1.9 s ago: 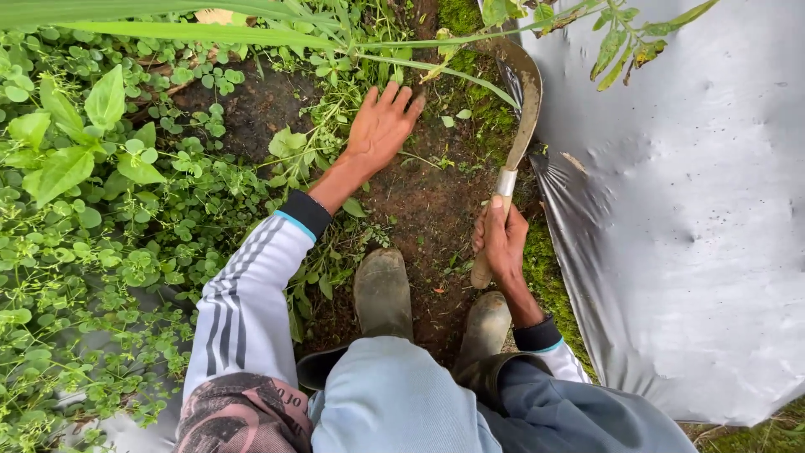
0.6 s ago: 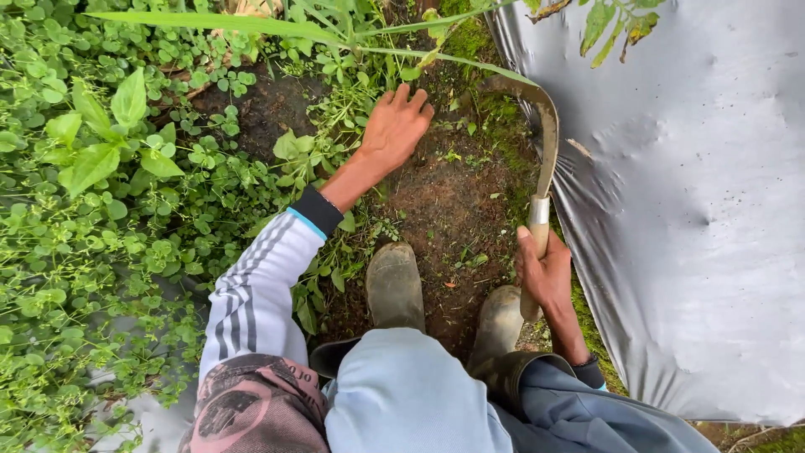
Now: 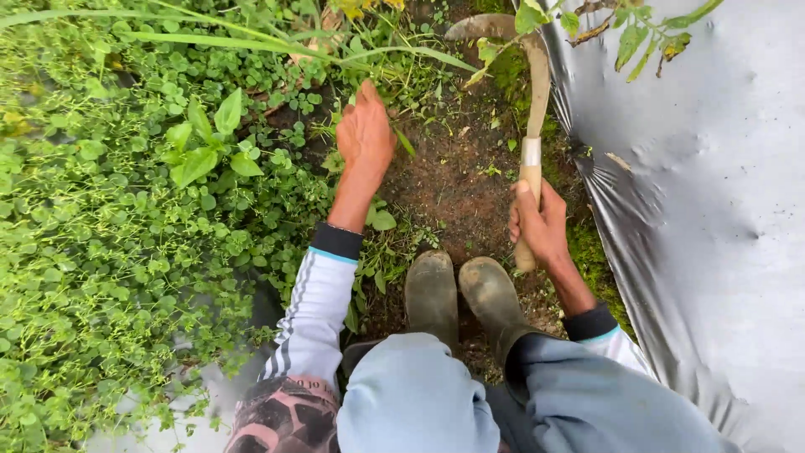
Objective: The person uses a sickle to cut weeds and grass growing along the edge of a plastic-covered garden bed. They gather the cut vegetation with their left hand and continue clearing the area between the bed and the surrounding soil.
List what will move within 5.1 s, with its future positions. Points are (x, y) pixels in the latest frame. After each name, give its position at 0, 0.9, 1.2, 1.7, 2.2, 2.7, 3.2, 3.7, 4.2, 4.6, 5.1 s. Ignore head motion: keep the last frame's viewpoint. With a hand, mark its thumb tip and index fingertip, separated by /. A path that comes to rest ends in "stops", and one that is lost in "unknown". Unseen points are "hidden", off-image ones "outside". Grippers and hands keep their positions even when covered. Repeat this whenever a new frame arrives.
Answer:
sickle with wooden handle: (535, 128) (515, 136) (502, 128) (487, 153) (489, 141) (496, 153) (507, 136) (517, 143) (505, 112) (484, 98) (453, 98)
bunch of long grass and weeds: (342, 62) (447, 170) (345, 132) (357, 158) (375, 170) (365, 208) (385, 192) (384, 190) (369, 180) stops
left hand: (366, 126)/(368, 105) (453, 191)/(475, 180) (377, 123)/(377, 102) (380, 145)/(382, 130) (369, 192)/(373, 165) (365, 251)/(357, 213) (408, 252)/(385, 177) (389, 267)/(386, 182) (374, 228)/(372, 180) (386, 231)/(372, 177) (383, 229)/(372, 178)
right hand: (522, 187)/(513, 196) (509, 179)/(498, 199) (502, 168)/(490, 190) (489, 183)/(482, 209) (495, 179)/(488, 210) (497, 195)/(489, 219) (498, 180)/(488, 196) (502, 186)/(493, 201) (489, 161)/(480, 174) (473, 145)/(460, 162) (457, 136)/(442, 160)

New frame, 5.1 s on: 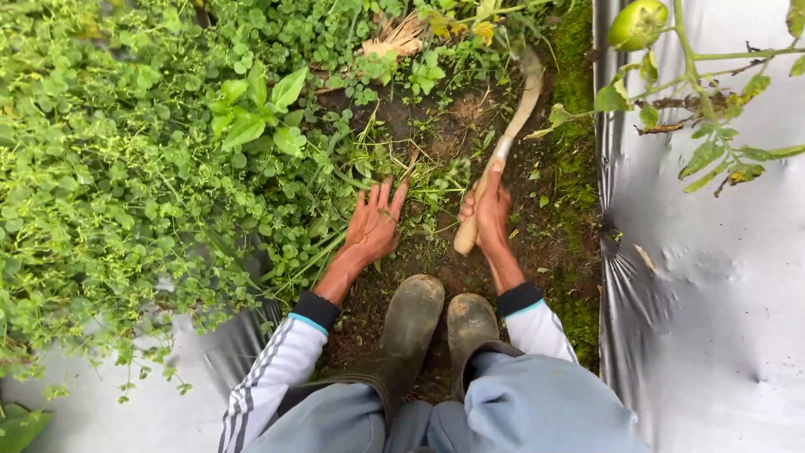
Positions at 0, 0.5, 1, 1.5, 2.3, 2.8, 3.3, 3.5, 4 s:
sickle with wooden handle: (507, 138) (504, 165) (522, 126) (478, 173) (517, 180) (481, 178) (485, 187) (494, 171) (464, 200)
bunch of long grass and weeds: (396, 186) (397, 190) (398, 192) (397, 187) (408, 190) (398, 188) (397, 183) (399, 188) (403, 202)
left hand: (396, 237)/(402, 187) (390, 227)/(403, 185) (388, 224)/(405, 186) (386, 232)/(404, 188) (390, 236)/(405, 189) (397, 236)/(406, 188) (400, 239)/(405, 190) (393, 241)/(410, 200) (382, 252)/(413, 222)
right hand: (498, 175)/(476, 193) (496, 194)/(475, 215) (510, 165)/(489, 187) (484, 205)/(467, 229) (507, 217)/(489, 239) (492, 206)/(480, 232) (492, 223)/(483, 245) (492, 210)/(482, 233) (481, 228)/(480, 253)

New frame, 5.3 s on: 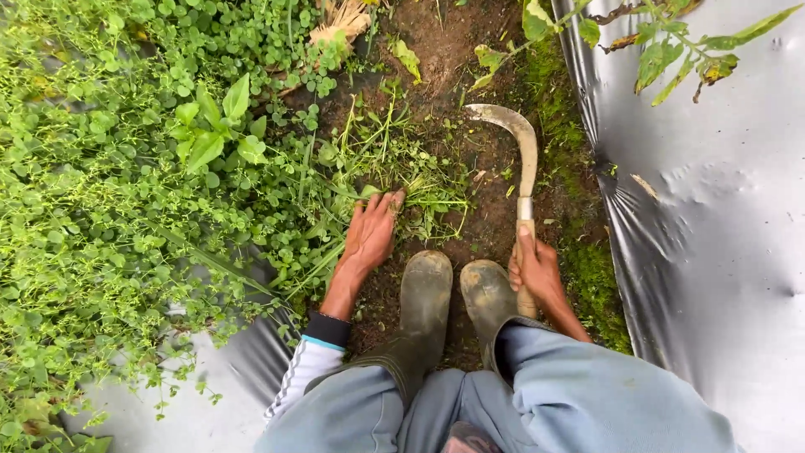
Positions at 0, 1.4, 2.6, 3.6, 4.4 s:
sickle with wooden handle: (527, 189) (518, 151) (453, 95) (425, 9) (431, 28)
bunch of long grass and weeds: (390, 182) (389, 186) (337, 133) (355, 143) (359, 151)
left hand: (384, 235)/(400, 195) (383, 226)/(403, 200) (341, 156)/(320, 133) (342, 191)/(345, 149) (352, 194)/(352, 155)
right hand: (526, 230)/(514, 254) (511, 193)/(494, 218) (466, 145)/(452, 170) (438, 66)/(432, 102) (443, 83)/(439, 117)

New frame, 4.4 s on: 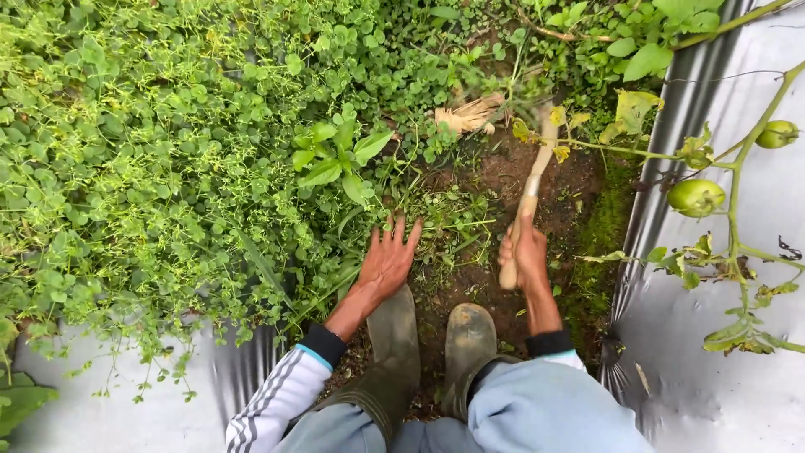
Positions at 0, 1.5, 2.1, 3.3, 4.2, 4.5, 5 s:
sickle with wooden handle: (537, 172) (485, 152) (506, 127) (511, 95) (477, 173) (523, 188) (467, 174)
dried tan husk: (469, 115) (469, 115) (469, 115) (469, 115) (454, 158) (460, 159) (466, 184)
left hand: (400, 254)/(418, 224) (397, 256)/(420, 226) (398, 256)/(421, 226) (402, 256)/(423, 227) (401, 256)/(424, 224) (405, 246)/(422, 223) (408, 226)/(425, 204)
right hand: (525, 215)/(507, 236) (494, 185)/(483, 207) (493, 165)/(477, 186) (495, 141)/(479, 161) (484, 201)/(479, 225) (505, 227)/(487, 245) (481, 204)/(471, 221)

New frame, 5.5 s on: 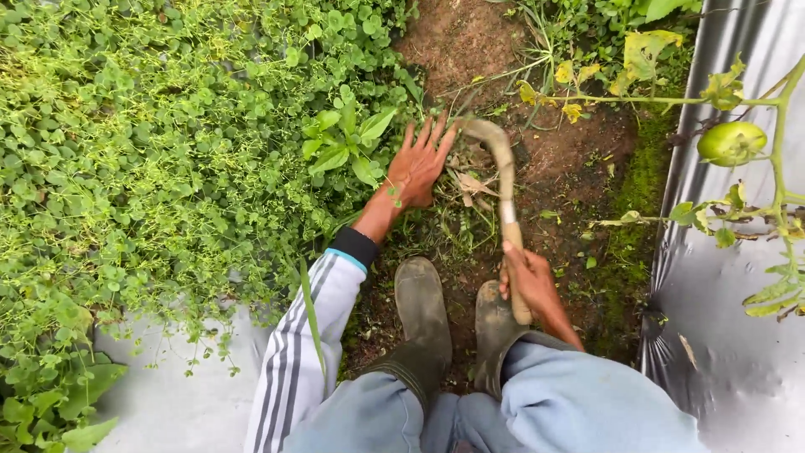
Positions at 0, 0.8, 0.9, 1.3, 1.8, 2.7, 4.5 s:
sickle with wooden handle: (507, 195) (563, 126) (501, 176) (548, 135) (467, 156) (485, 118) (490, 152)
bunch of long grass and weeds: (443, 195) (445, 232) (441, 232) (431, 229) (426, 228) (424, 219) (407, 187)
left hand: (439, 155)/(456, 128) (442, 227)/(449, 209) (438, 224)/(445, 208) (409, 222)/(411, 207) (434, 255)/(423, 210) (439, 261)/(423, 213) (375, 172)/(374, 137)
right hand: (512, 243)/(507, 265) (553, 180)/(535, 202) (524, 214)/(521, 241) (535, 184)/(520, 205) (493, 188)/(488, 211) (482, 166)/(476, 191) (502, 212)/(504, 227)

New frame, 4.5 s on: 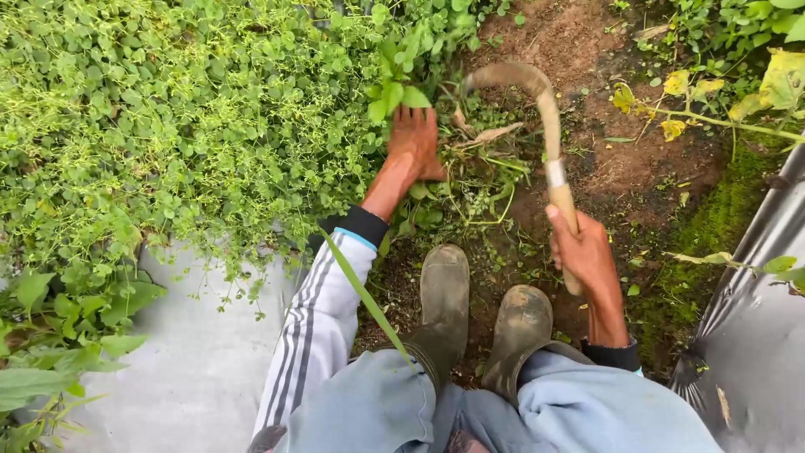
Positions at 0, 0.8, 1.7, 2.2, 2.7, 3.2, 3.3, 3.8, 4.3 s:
sickle with wooden handle: (552, 151) (522, 134) (523, 110) (507, 151) (492, 168) (549, 113) (500, 130) (495, 167) (481, 182)
bunch of long grass and weeds: (453, 170) (452, 199) (437, 180) (433, 196) (429, 202) (458, 216) (456, 218) (424, 234) (435, 231)
dried tan husk: (484, 131) (503, 205) (435, 201) stops
broad-leaved weed plant: (398, 86) (382, 191) (380, 246) hidden hidden hidden hidden hidden hidden
left hand: (424, 148)/(431, 112) (452, 247)/(459, 218) (438, 195)/(403, 162) (405, 204)/(405, 189) (399, 210)/(410, 187) (449, 238)/(451, 230) (442, 239)/(444, 222) (427, 263)/(359, 211) (423, 267)/(401, 222)
right hand: (550, 216)/(548, 232) (518, 207)/(523, 198) (518, 173)/(534, 172) (525, 181)/(538, 192) (511, 189)/(516, 197) (510, 175)/(521, 188) (498, 177)/(508, 186) (509, 203)/(522, 213) (506, 198)/(511, 196)

